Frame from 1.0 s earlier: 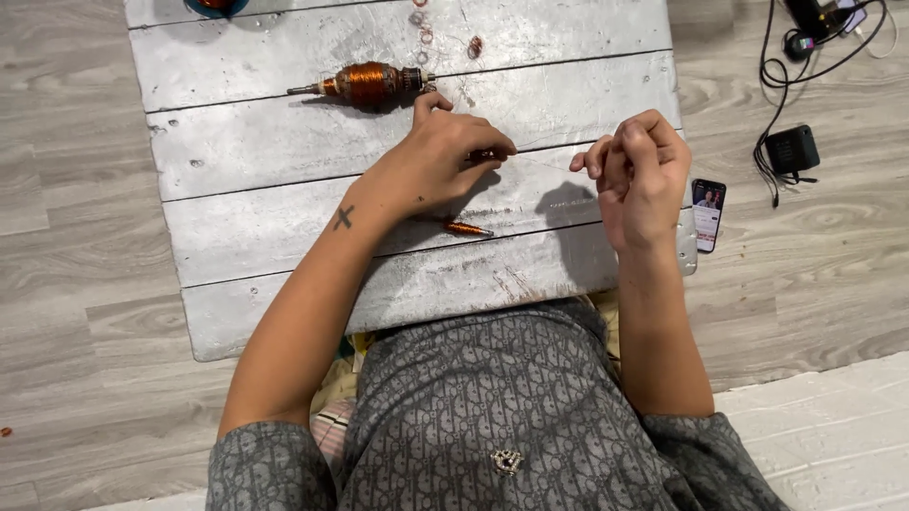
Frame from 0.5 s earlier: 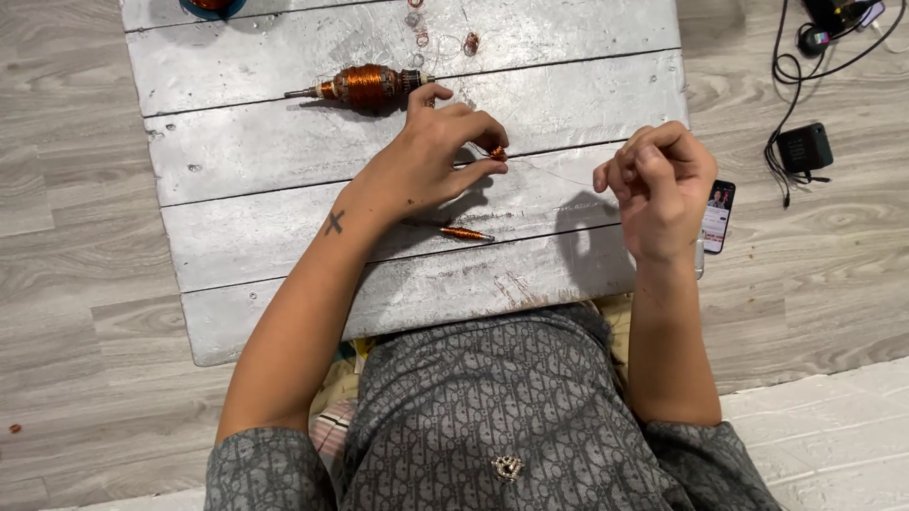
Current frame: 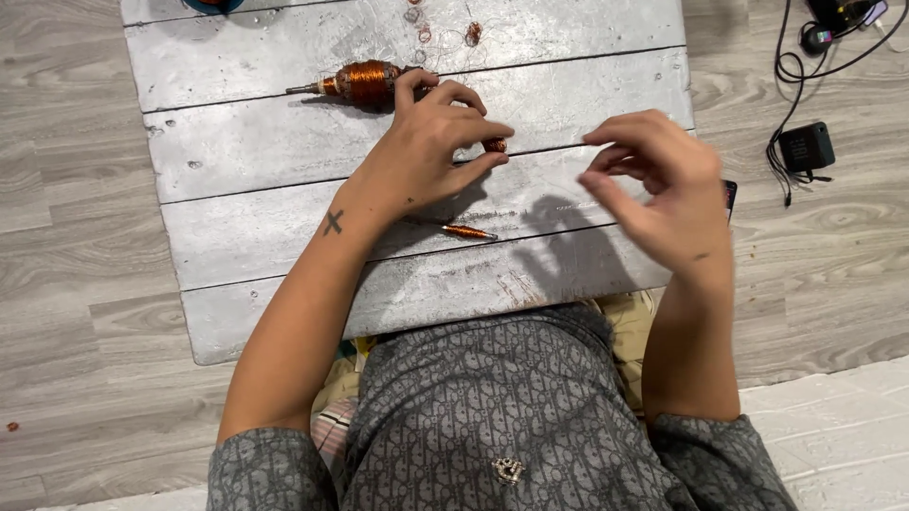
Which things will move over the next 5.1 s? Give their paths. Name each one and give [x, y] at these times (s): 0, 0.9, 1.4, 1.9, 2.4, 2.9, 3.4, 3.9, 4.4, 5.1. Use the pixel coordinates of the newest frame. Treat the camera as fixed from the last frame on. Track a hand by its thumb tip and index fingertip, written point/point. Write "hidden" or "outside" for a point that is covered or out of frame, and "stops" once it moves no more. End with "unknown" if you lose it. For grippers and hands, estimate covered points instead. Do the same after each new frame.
small copper wire coil: [496, 145] [502, 140] [504, 144] [499, 138] [500, 136] [500, 159] [504, 149] [513, 140] [519, 143] [519, 146]
left hand: [504, 159]/[511, 135] [511, 149]/[507, 134] [512, 152]/[510, 138] [506, 148]/[507, 135] [507, 148]/[507, 134] [501, 175]/[512, 157] [504, 171]/[519, 141] [494, 139]/[482, 109] [523, 161]/[533, 111] [520, 153]/[533, 123]
right hand: [583, 170]/[588, 142] [627, 155]/[633, 102] [578, 147]/[581, 148] [590, 168]/[603, 120] [624, 135]/[618, 127] [631, 114]/[663, 142] [576, 98]/[541, 97] [623, 84]/[590, 74] [659, 103]/[636, 96] [614, 137]/[656, 73]

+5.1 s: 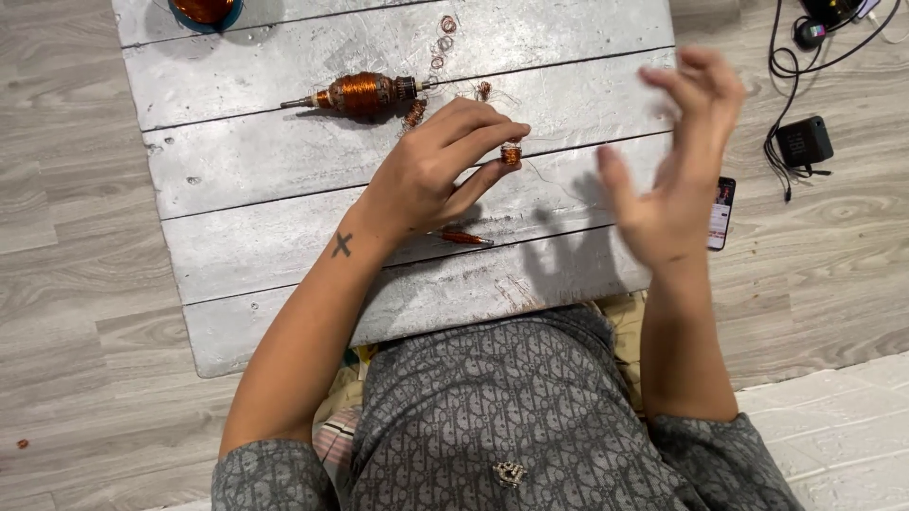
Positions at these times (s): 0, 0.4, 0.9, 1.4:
small copper wire coil: [510, 153] [509, 148] [499, 141] [493, 147]
left hand: [511, 160]/[522, 131] [520, 161]/[532, 122] [516, 157]/[527, 127] [514, 162]/[502, 135]
right hand: [602, 142]/[640, 78] [525, 158]/[544, 100] [538, 145]/[518, 132] [537, 176]/[522, 183]

